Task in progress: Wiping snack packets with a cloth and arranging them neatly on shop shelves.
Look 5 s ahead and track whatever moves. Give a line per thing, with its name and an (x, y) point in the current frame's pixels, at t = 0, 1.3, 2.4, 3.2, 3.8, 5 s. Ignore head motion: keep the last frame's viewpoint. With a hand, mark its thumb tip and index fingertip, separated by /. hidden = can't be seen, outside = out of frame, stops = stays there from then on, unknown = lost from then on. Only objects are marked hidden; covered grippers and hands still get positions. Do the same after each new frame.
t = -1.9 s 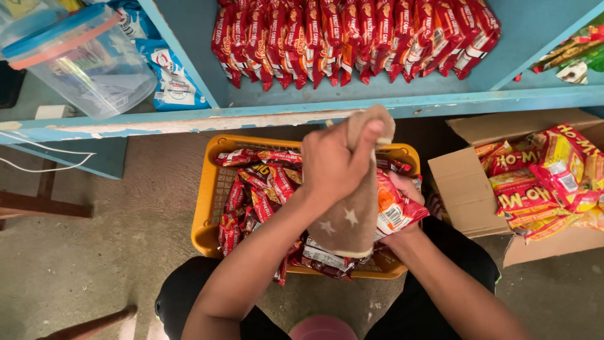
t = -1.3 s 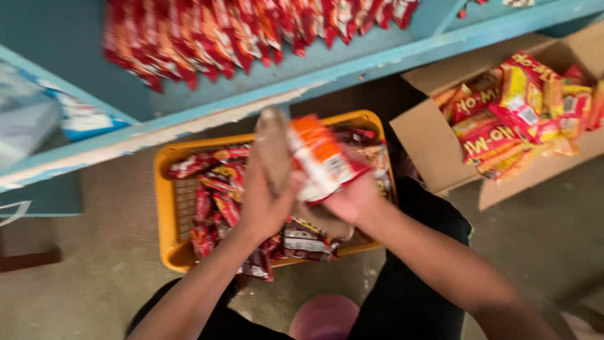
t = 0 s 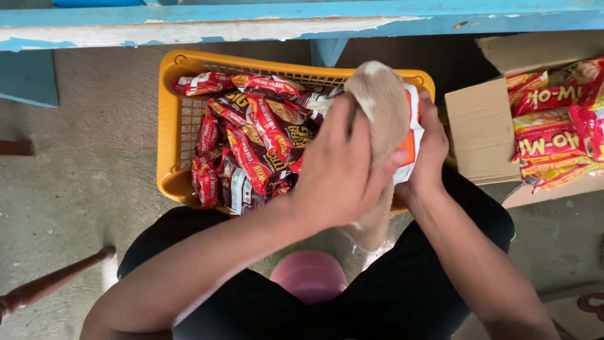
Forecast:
brown star-patterned cloth: (380, 132) (321, 131) (319, 117) (285, 135) (325, 105) (307, 151)
red and orange noodle packet: (408, 137) (363, 59) (406, 97) (373, 113) (368, 143) (364, 156)
left hand: (404, 154)/(368, 97) (318, 61)/(286, 41) (345, 79)/(319, 59) (377, 131)/(370, 118) (353, 92)/(344, 85) (321, 63)/(319, 78)
right hand: (429, 99)/(400, 91) (427, 105)/(403, 79) (478, 69)/(441, 63) (402, 102)/(382, 115) (403, 104)/(379, 99) (401, 114)/(368, 103)

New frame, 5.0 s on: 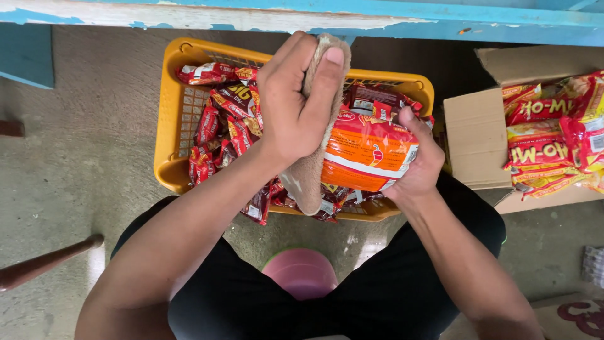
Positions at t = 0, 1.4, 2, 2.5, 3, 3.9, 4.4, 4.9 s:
brown star-patterned cloth: (313, 142) (293, 133) (307, 152) (303, 139) (304, 129) (342, 93) (353, 120) (357, 140)
red and orange noodle packet: (368, 151) (376, 111) (374, 106) (385, 104) (388, 105) (382, 124) (394, 120) (390, 125)
left hand: (334, 52)/(330, 68) (389, 165)/(396, 147) (408, 171)/(404, 157) (396, 145)/(392, 134) (386, 136)/(383, 131) (354, 84)/(343, 65) (350, 126)/(368, 94) (357, 154)/(373, 115)
right hand: (409, 110)/(376, 98) (426, 99)/(396, 93) (432, 102)/(407, 97) (442, 103)/(418, 92) (449, 105)/(429, 103) (433, 92)/(413, 87) (449, 87)/(428, 84) (439, 92)/(420, 93)

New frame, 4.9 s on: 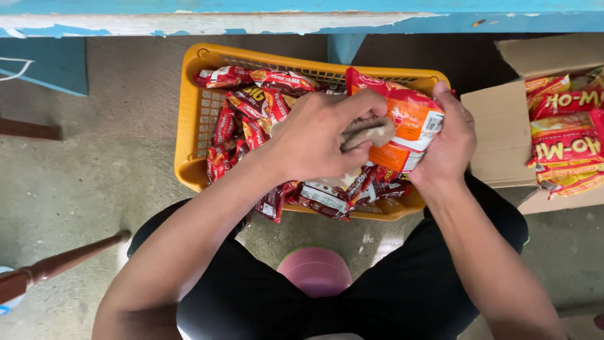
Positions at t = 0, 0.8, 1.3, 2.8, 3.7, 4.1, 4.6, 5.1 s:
brown star-patterned cloth: (363, 135) (375, 150) (301, 131) (297, 133) (337, 105) (342, 121) (337, 112) (339, 113)
red and orange noodle packet: (398, 121) (395, 118) (398, 114) (398, 107) (406, 113) (404, 114) (406, 122) (401, 112)
left hand: (364, 149)/(379, 110) (373, 161)/(393, 112) (373, 165)/(409, 118) (362, 159)/(393, 115) (379, 156)/(400, 132) (373, 142)/(385, 122) (352, 139)/(362, 120) (382, 156)/(395, 139)
right hand: (446, 86)/(427, 88) (436, 86)/(421, 96) (452, 82)/(430, 83) (412, 124)/(422, 89) (416, 140)/(410, 111) (415, 138)/(411, 101) (425, 136)/(412, 95) (409, 144)/(412, 121)

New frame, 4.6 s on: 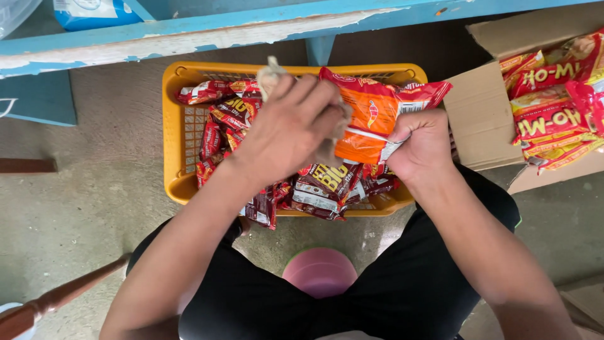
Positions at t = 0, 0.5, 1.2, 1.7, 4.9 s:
brown star-patterned cloth: (307, 113) (308, 114) (320, 105) (326, 117) (349, 147)
left hand: (325, 138)/(332, 119) (356, 151)/(365, 134) (341, 136)/(347, 118) (343, 143)/(351, 117) (358, 126)/(343, 63)
right hand: (397, 127)/(380, 88) (385, 136)/(386, 114) (397, 123)/(389, 84) (393, 124)/(393, 88) (386, 109)/(383, 95)

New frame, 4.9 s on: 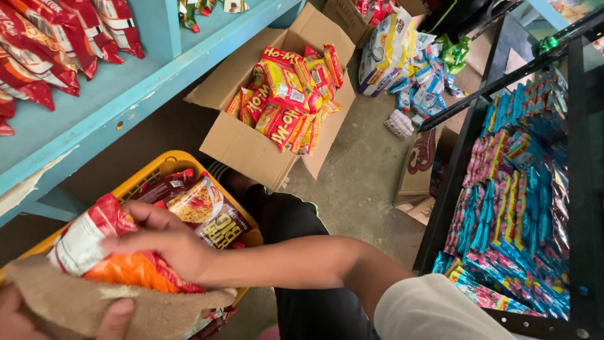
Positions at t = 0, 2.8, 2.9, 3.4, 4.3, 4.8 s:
brown star-patterned cloth: (109, 307) (108, 321) (106, 319) (112, 321) (112, 311) (131, 314)
red and orange noodle packet: (118, 250) (88, 258) (88, 258) (95, 251) (117, 262) (111, 252)
left hand: (94, 288)/(30, 246) (72, 307)/(24, 268) (118, 310)/(60, 264) (116, 302)/(74, 275) (142, 310)/(77, 266) (108, 293)/(66, 282)
right hand: (112, 251)/(105, 238) (109, 291)/(95, 260) (108, 292)/(96, 258) (114, 284)/(99, 256) (123, 250)/(105, 257) (122, 244)/(107, 260)

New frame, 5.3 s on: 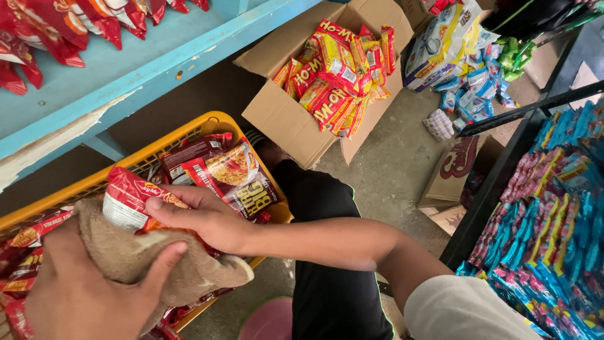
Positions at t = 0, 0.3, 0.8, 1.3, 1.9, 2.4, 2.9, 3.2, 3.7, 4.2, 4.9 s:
brown star-patterned cloth: (146, 260) (149, 257) (135, 266) (148, 273) (132, 260) (120, 256) (73, 296) outside (62, 248) (117, 267) (145, 262)
red and orange noodle packet: (146, 206) (151, 211) (154, 222) (155, 212) (137, 208) (147, 215) (131, 224) (91, 200) (127, 172) (163, 169) outside
left hand: (181, 250)/(84, 210) (180, 260)/(92, 210) (158, 268)/(100, 216) (138, 249)/(107, 222) (160, 243)/(74, 222) (159, 263)/(81, 220) (55, 253)/(39, 223) (25, 258)/outside (146, 238)/(48, 227) (121, 281)/(81, 247) outside
right hand: (155, 204)/(137, 212) (154, 207)/(135, 210) (153, 211)/(136, 213) (160, 199)/(142, 208) (150, 209)/(130, 205) (152, 207)/(132, 205) (144, 242)/(121, 213) (138, 207)/(132, 173) (158, 197)/(140, 187) (179, 171)/(173, 156) (240, 48)/(245, 7)

